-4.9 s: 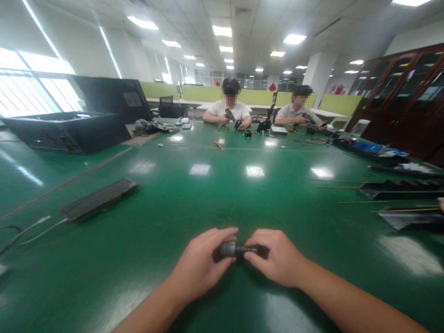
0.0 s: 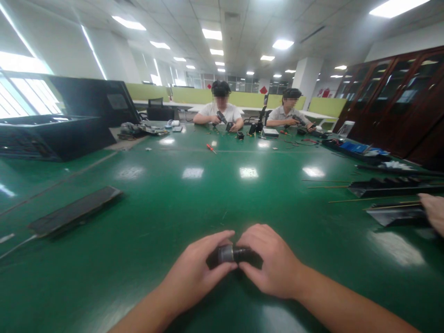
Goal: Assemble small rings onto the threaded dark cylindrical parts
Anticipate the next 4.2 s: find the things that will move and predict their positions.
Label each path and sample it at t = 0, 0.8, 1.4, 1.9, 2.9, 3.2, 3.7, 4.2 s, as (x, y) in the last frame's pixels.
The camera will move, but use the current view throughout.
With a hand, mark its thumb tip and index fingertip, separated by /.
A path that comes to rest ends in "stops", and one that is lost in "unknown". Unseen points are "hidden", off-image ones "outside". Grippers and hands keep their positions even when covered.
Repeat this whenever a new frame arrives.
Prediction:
dark threaded cylindrical part with silver collar: (227, 253) (230, 256) (228, 255) (225, 253) (222, 247) (221, 246) stops
small metal ring: (242, 251) (246, 256) (246, 254) (245, 252) (246, 245) (247, 243) (249, 241) (250, 241)
left hand: (229, 265)/(233, 236) (233, 266)/(238, 242) (230, 264)/(236, 241) (227, 261)/(233, 238) (224, 255)/(228, 233) (222, 254)/(228, 231) stops
right hand: (243, 263)/(238, 253) (241, 262)/(241, 262) (242, 259)/(241, 260) (242, 257)/(241, 258) (245, 250)/(243, 251) (246, 249)/(245, 250) (247, 246)/(246, 247) (247, 245)/(248, 247)

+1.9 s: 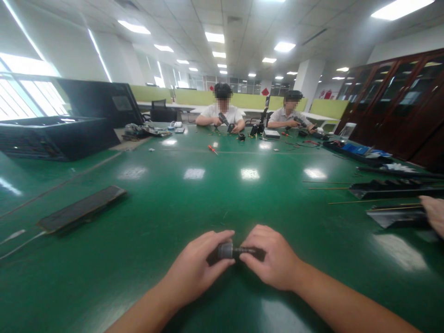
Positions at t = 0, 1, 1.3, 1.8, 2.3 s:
dark threaded cylindrical part with silver collar: (226, 251) (223, 245) (221, 244) stops
small metal ring: (246, 251) (246, 244) (247, 242) (249, 240) (250, 240)
left hand: (228, 259)/(234, 236) (224, 253)/(229, 231) (223, 252)/(229, 229) stops
right hand: (242, 255)/(241, 256) (246, 249)/(244, 250) (246, 248)/(245, 248) (247, 244)/(247, 246) (248, 244)/(248, 246)

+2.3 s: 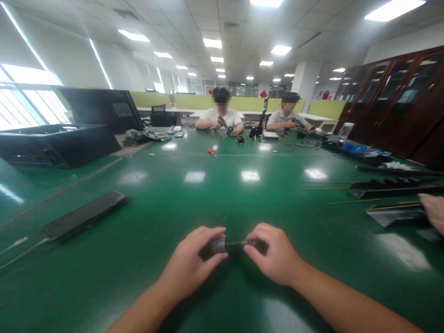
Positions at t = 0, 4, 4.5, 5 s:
dark threaded cylindrical part with silver collar: (219, 245) (27, 309) (104, 262) (145, 237)
right hand: (247, 247)/(247, 248) (232, 277)/(225, 261) (230, 288)/(224, 265) (232, 274)/(227, 255)

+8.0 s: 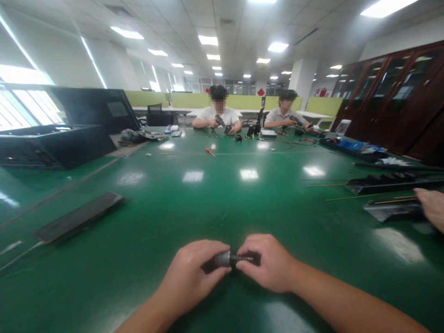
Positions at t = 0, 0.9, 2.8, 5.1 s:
dark threaded cylindrical part with silver collar: (224, 259) (222, 256) hidden (42, 318)
small metal ring: (244, 258) (244, 256) (243, 246) hidden
right hand: (239, 265)/(239, 264) (240, 262)/(240, 262) (240, 254)/(239, 252) (232, 292)/(225, 276)

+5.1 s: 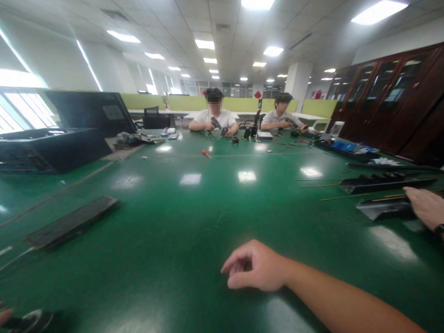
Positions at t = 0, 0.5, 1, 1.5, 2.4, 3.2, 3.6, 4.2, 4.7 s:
dark threaded cylindrical part with silver collar: (33, 322) (107, 265) (149, 232) (214, 256) (221, 264) (219, 266) (219, 265) (216, 264) (214, 262)
right hand: (226, 293)/(220, 278) (225, 295)/(219, 279) (224, 282)/(221, 270) (240, 272)/(225, 238) (231, 271)/(231, 268) (232, 272)/(232, 270) (232, 270)/(231, 268) (233, 269)/(232, 268) (233, 267)/(231, 265)

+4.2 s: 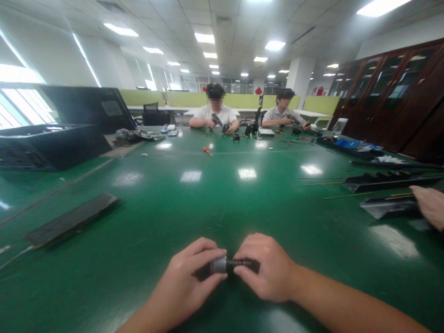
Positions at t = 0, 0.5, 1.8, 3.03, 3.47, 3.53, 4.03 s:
dark threaded cylindrical part with silver collar: (220, 265) (217, 263) (213, 256) (181, 230) (138, 252) (129, 257) (24, 312)
small metal ring: (240, 263) (240, 259) (241, 253) (242, 253) (242, 253) (242, 252) (228, 274)
left hand: (221, 269)/(229, 257) (219, 266)/(227, 254) (214, 261)/(222, 248) (190, 237)/(188, 224) unknown
right hand: (237, 269)/(236, 268) (237, 267)/(234, 265) (239, 259)/(239, 259) (237, 258)/(239, 259) (237, 260)/(238, 259) (237, 259)/(238, 259) (225, 283)/(223, 282)

